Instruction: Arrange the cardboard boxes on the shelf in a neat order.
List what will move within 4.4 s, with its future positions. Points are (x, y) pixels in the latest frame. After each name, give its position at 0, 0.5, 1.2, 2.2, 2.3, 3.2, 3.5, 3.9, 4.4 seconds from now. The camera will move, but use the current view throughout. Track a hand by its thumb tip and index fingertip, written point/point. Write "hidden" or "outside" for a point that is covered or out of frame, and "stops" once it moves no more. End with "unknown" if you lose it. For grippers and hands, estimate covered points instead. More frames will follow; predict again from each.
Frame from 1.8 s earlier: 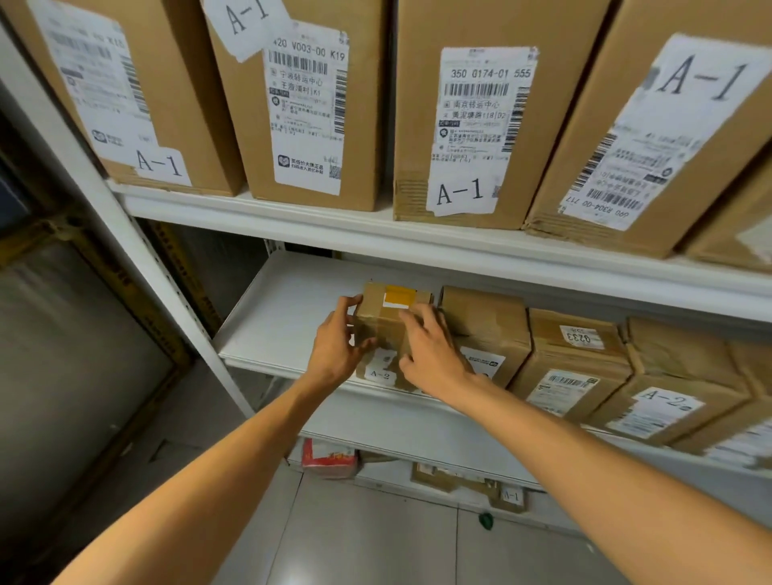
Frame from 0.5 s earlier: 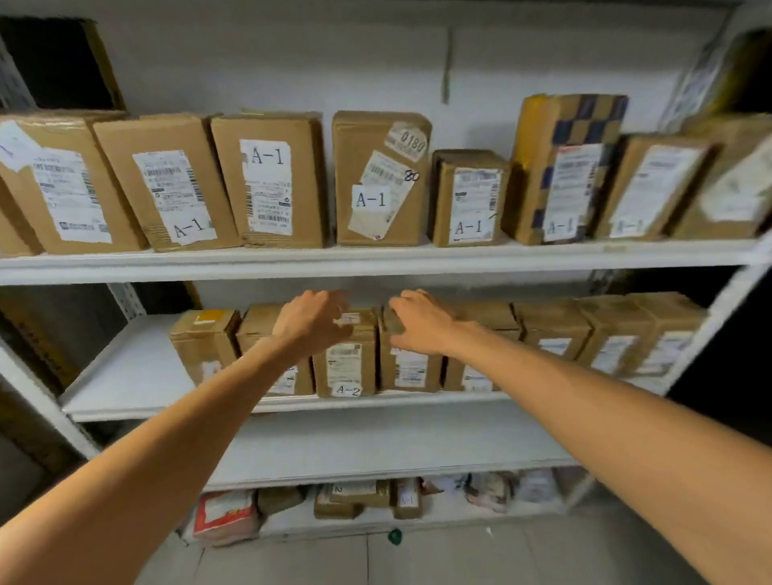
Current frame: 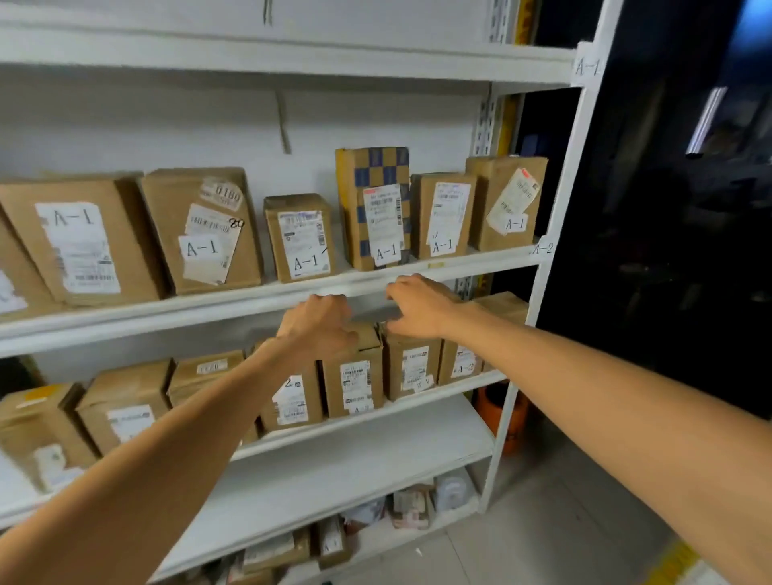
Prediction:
narrow cardboard box with long white label: (442, 215) (442, 215) (449, 211) (475, 208) (479, 208) (474, 204) stops
blue checkered cardboard box: (375, 207) (375, 207) (375, 207) (375, 207) (375, 207) (381, 208) (372, 210) (386, 213) (410, 209)
left hand: (355, 336)/(350, 317) (462, 246)/(452, 225) (452, 198)/(454, 161) (476, 189)/(476, 164) (481, 189)/(481, 162) (406, 177)/(397, 138) (376, 189)/(339, 153) (389, 222)/(363, 176) (413, 221)/(389, 169)
right hand: (388, 323)/(395, 310) (486, 253)/(481, 228) (502, 186)/(497, 152) (497, 169)/(501, 166) (502, 168)/(501, 163) (432, 183)/(424, 157) (394, 172)/(391, 124) (396, 172)/(391, 144) (428, 170)/(420, 144)

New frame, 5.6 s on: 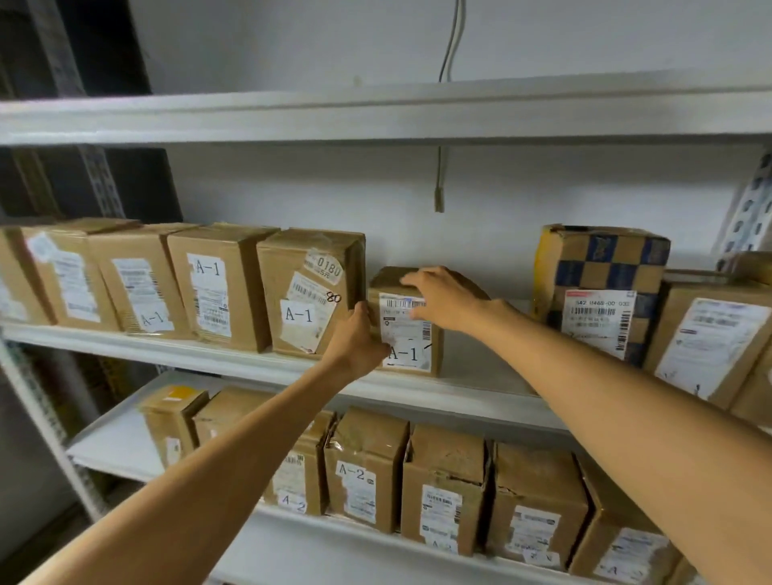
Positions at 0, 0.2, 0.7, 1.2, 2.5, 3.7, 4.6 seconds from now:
short cardboard box labeled A-1: (407, 322) (435, 323) (493, 330) (477, 325) stops
cardboard box with 0180 sticker: (311, 292) (311, 292) (311, 292) (311, 292) (312, 295) (399, 308) (403, 295)
left hand: (386, 343)/(371, 312) (419, 354)/(402, 311) (468, 361)/(446, 312) (303, 330)/(279, 284) (224, 274)/(225, 226) (359, 341)/(347, 285) (197, 324)/(195, 298)
right hand: (409, 309)/(399, 275) (443, 312)/(429, 281) (504, 309)/(484, 292) (368, 292)/(363, 263) (294, 269)/(263, 231) (370, 279)/(348, 238) (237, 268)/(221, 230)

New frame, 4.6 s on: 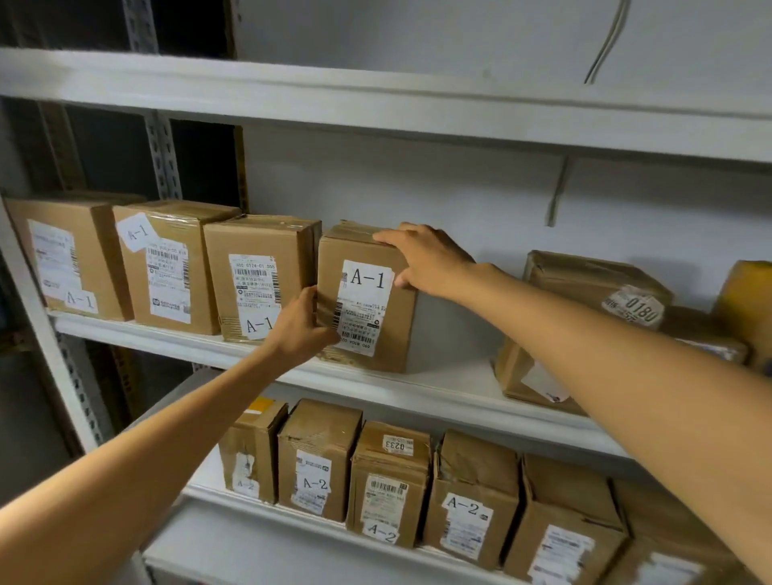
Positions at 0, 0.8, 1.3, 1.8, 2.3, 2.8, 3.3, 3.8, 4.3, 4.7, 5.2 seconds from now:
cardboard box with A-1 atop its label: (368, 297) (449, 314) (467, 317) (475, 312) (475, 312) (475, 312) (475, 312) (475, 312) (475, 312) hidden hidden
cardboard box with A-1 below its label: (261, 277) (261, 277) (261, 277) (255, 281) (265, 281) (312, 286) (363, 298) stops
cardboard box with tilted A-1 sticker: (169, 265) (169, 265) (169, 265) (169, 265) (179, 264) (236, 269) (284, 283) (274, 285) stops
left hand: (334, 338)/(328, 307) (413, 362)/(408, 329) (427, 360)/(407, 308) (222, 301)/(198, 266) (157, 286)/(120, 244) (214, 289)/(192, 270) (248, 300)/(245, 284) (241, 304)/(235, 291) (196, 320)/(184, 284) (41, 293)/(7, 259) (60, 283)/(38, 253)
right hand: (396, 279)/(375, 233) (473, 287)/(457, 242) (485, 287)/(471, 245) (281, 259)/(274, 220) (231, 265)/(230, 216) (284, 271)/(282, 224) (343, 279)/(332, 230) (346, 280)/(334, 230) (255, 284)/(227, 244) (82, 250)/(77, 206) (62, 230)/(40, 185)

